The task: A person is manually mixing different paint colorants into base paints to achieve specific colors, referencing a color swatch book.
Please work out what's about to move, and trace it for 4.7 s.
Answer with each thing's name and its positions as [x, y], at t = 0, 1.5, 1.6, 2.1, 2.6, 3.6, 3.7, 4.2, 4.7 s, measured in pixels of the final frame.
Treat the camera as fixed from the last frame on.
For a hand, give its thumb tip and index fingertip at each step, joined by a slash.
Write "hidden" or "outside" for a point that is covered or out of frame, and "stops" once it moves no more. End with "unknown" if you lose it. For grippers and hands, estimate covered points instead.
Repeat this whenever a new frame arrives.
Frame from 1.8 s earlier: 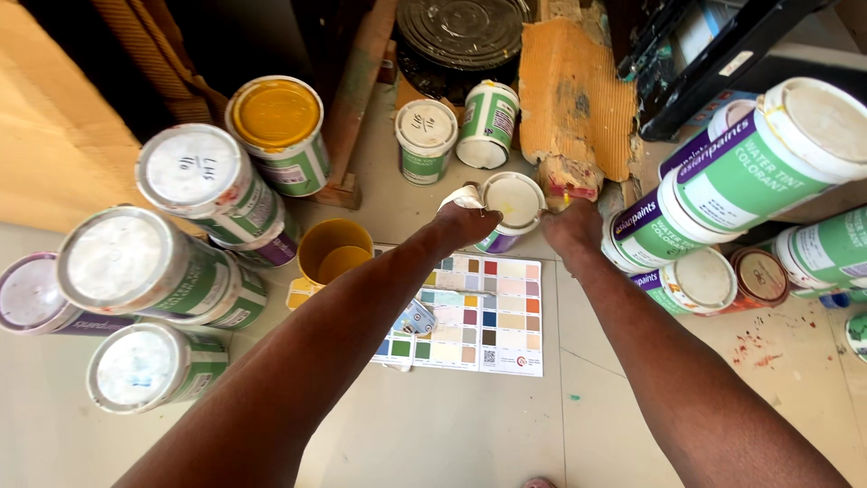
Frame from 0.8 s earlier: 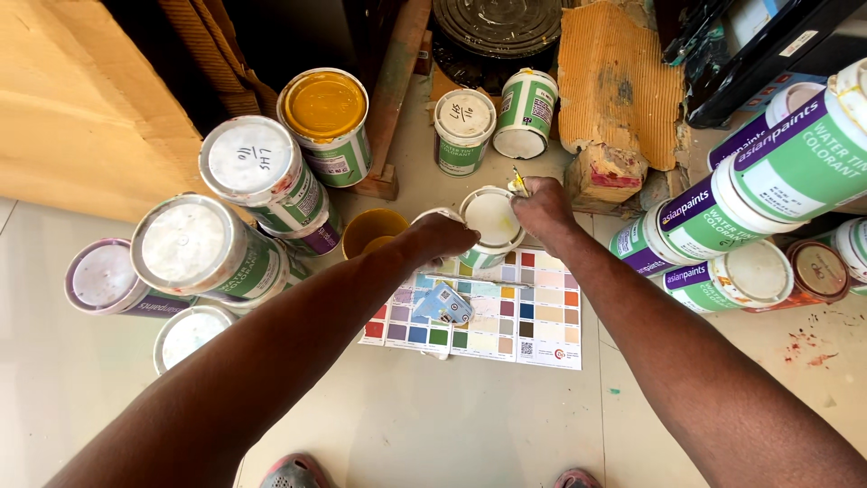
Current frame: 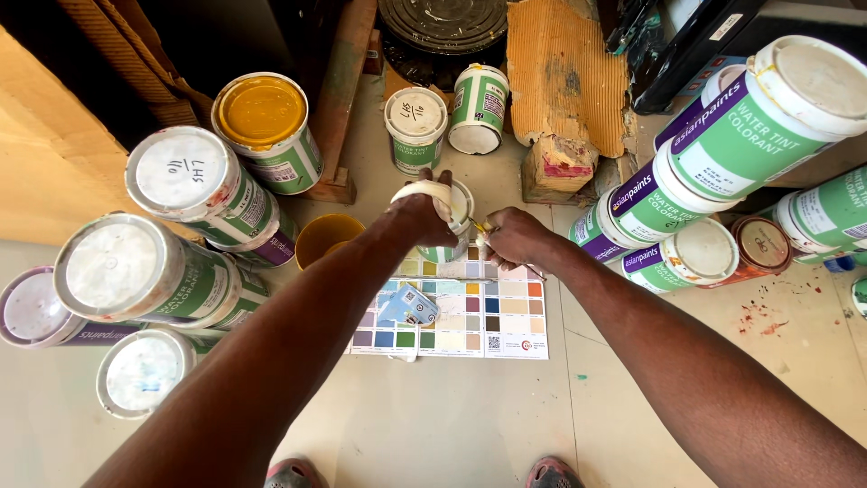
green and white can of yellow colorant: [444, 232] [424, 223] [425, 222] [418, 225] [430, 220] [427, 214] [427, 213] [427, 214] [439, 209]
white lid with bright yellow underside: [444, 205] [412, 204] [413, 204] [405, 205] [417, 204] [414, 200] [413, 201] [411, 203] [430, 194]
thin metal tool with yellow-stained tip: [484, 233] [457, 223] [458, 222] [448, 226] [461, 218] [449, 225] [447, 224] [444, 228] [458, 228]
left hand: [457, 245]/[445, 175] [443, 242]/[410, 209] [446, 243]/[411, 209] [439, 244]/[408, 214] [436, 255]/[405, 201] [436, 234]/[403, 195] [441, 235]/[402, 193] [446, 241]/[400, 198] [433, 241]/[412, 159]
right hand: [486, 235]/[481, 238] [465, 230]/[458, 228] [466, 230]/[458, 229] [461, 233]/[454, 220] [470, 229]/[466, 222] [462, 243]/[458, 230] [460, 242]/[457, 231] [453, 238]/[454, 229] [471, 239]/[467, 236]

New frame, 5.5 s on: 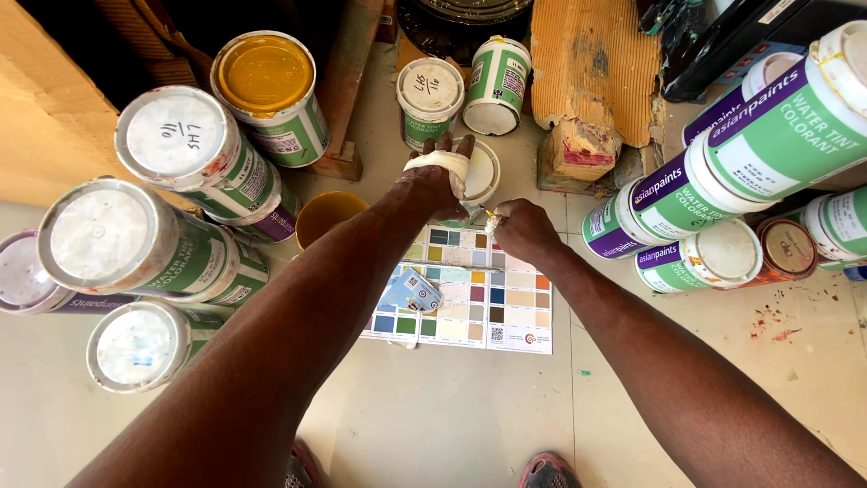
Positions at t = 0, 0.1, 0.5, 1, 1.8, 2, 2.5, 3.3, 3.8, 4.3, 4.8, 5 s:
green and white can of yellow colorant: [470, 190] [470, 189] [465, 188] [451, 189] [438, 212] [438, 210] [434, 209] [435, 203] [428, 208] stops
white lid with bright yellow underside: [469, 172] [467, 172] [466, 167] [454, 153] [443, 170] [444, 168] [441, 165] [437, 169] [425, 180] [423, 183] stops
thin metal tool with yellow-stained tip: [493, 220] [488, 222] [479, 221] [475, 199] [468, 202] [471, 214] [466, 208] [462, 200] [462, 214] [472, 203] stops
left hand: [467, 220]/[469, 136] [470, 221]/[471, 134] [468, 214]/[475, 134] [458, 202]/[460, 125] [458, 220]/[457, 145] [456, 220]/[454, 152] [445, 216]/[459, 144] [451, 229]/[457, 145] [456, 223]/[425, 145] [459, 222]/[418, 144] stops
right hand: [501, 225]/[495, 234] [496, 224]/[489, 234] [486, 223]/[476, 227] [479, 203]/[470, 211] [476, 201]/[470, 209] [462, 217]/[463, 208] [456, 209]/[459, 197] [468, 201]/[459, 202] [467, 213]/[457, 219] [448, 204]/[451, 206] stops

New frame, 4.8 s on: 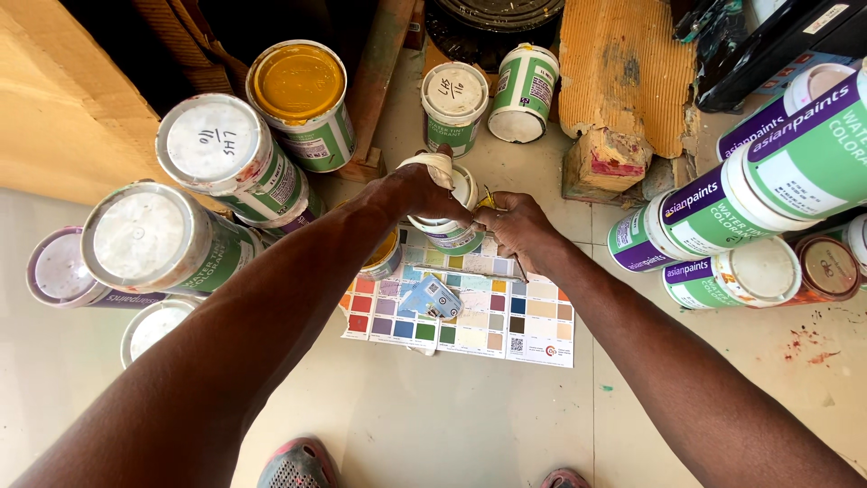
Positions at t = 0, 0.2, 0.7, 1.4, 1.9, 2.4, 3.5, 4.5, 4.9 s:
thin metal tool with yellow-stained tip: [496, 217] [493, 213] [492, 212] [483, 213] [474, 217] [471, 202] [482, 217] [488, 207] [500, 209]
left hand: [481, 233]/[443, 152] [478, 229]/[442, 156] [476, 227]/[445, 158] [457, 223]/[441, 158] [444, 225]/[449, 152] [445, 222]/[450, 152] [452, 235]/[450, 159] [465, 240]/[467, 168] [478, 236]/[460, 207]
right hand: [470, 218]/[472, 213] [471, 218]/[471, 211] [471, 217]/[473, 213] [479, 222]/[472, 217] [470, 215]/[463, 220] [478, 204]/[467, 202] [483, 216]/[475, 225] [496, 210]/[502, 205] [505, 220]/[511, 214]

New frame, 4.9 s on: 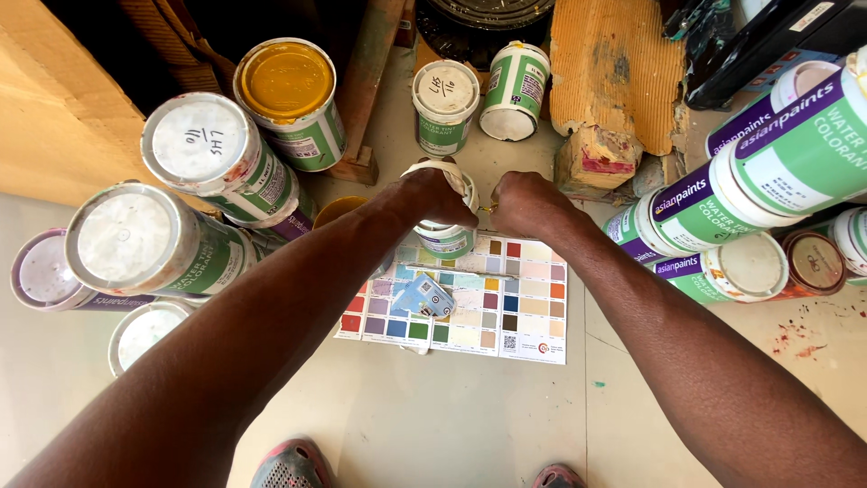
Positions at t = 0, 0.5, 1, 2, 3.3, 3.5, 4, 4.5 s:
white lid with bright yellow underside: [444, 197] [452, 207] [450, 197] [444, 207] [446, 192] [447, 190] [444, 182] [433, 177]
thin metal tool with yellow-stained tip: [493, 206] [494, 227] [495, 232] [484, 231] [486, 205] [487, 206] [490, 200] [500, 199]
left hand: [471, 233]/[453, 204] [486, 244]/[473, 221] [490, 235]/[453, 179] [482, 244]/[452, 198] [437, 237]/[430, 202] [442, 241]/[444, 170] [448, 234]/[451, 149] [449, 226]/[445, 150]
right hand: [498, 217]/[504, 211] [504, 234]/[502, 234] [503, 232]/[497, 232] [489, 230]/[479, 230] [462, 224]/[480, 206] [464, 228]/[483, 206] [478, 224]/[485, 206] [492, 221]/[489, 213]

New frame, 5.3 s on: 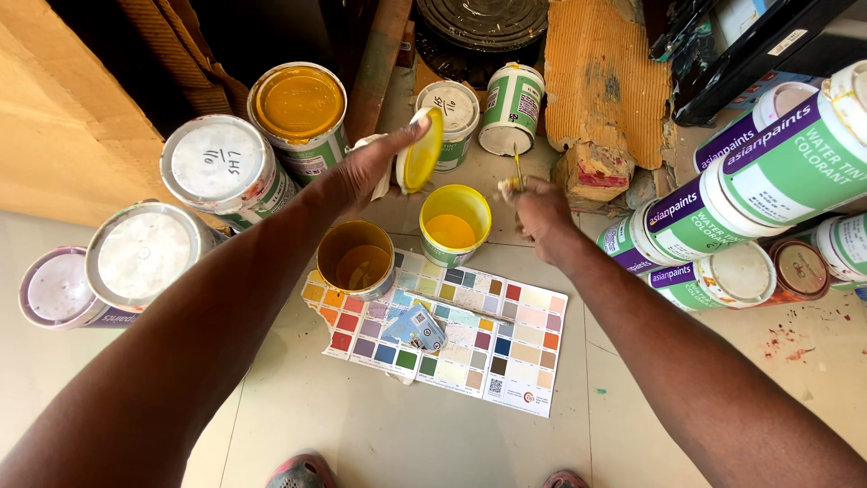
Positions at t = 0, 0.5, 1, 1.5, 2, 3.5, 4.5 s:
white lid with bright yellow underside: [420, 149] [523, 188] [546, 291] [532, 305] stops
white lid with ochre underside: [291, 103] [291, 103] [291, 103] [291, 103] [291, 103] [291, 103] [349, 95]
thin metal tool with yellow-stained tip: [519, 182] [557, 180] [569, 282] [567, 257] [533, 262] [359, 98] [361, 112]
left hand: [430, 122]/[437, 146] [505, 127]/[511, 163] [570, 236]/[532, 241] [559, 241]/[526, 237] [521, 289]/[507, 267] [352, 139]/[345, 138] [284, 125]/[280, 91]
right hand: [508, 192]/[508, 186] [546, 193]/[541, 189] [567, 284]/[561, 285] [571, 273]/[565, 267] [535, 273]/[538, 261] [358, 127]/[365, 106] [350, 122]/[355, 119]

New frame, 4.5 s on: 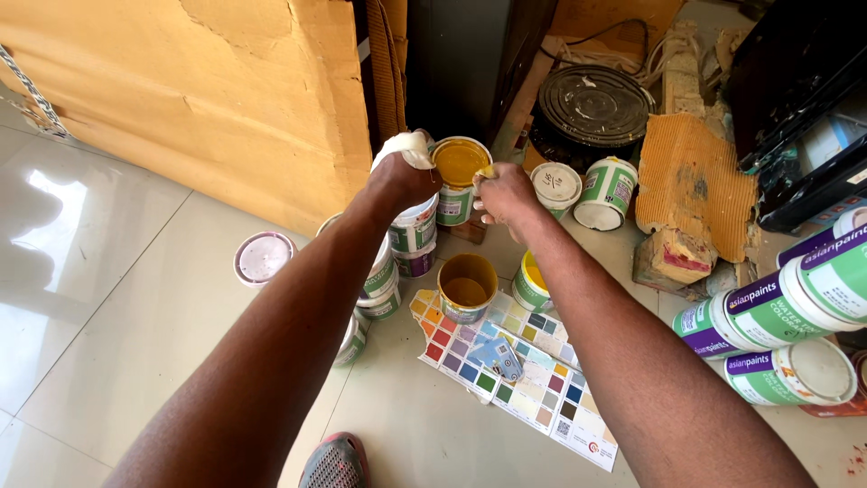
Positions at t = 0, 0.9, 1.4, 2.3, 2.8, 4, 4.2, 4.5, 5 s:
white lid with ochre underside: [461, 161] [454, 167] [461, 165] [521, 174] [509, 175] [494, 213] [495, 221] [508, 235] [467, 269]
thin metal tool with yellow-stained tip: [485, 172] [498, 172] [500, 171] [548, 172] [552, 172] [530, 220] [532, 228] [525, 221] [499, 239]
left hand: [435, 172]/[433, 151] [439, 171]/[426, 156] [450, 158]/[436, 150] [496, 150]/[500, 151] [487, 146]/[487, 155] [499, 197]/[496, 195] [502, 212]/[496, 205] [496, 250]/[494, 238] [477, 302]/[463, 286]
right hand: [477, 178]/[478, 177] [482, 169]/[484, 179] [495, 169]/[490, 177] [556, 162]/[541, 176] [546, 157]/[527, 176] [554, 169]/[516, 201] [549, 177]/[520, 209] [535, 188]/[524, 220] [489, 231]/[497, 247]

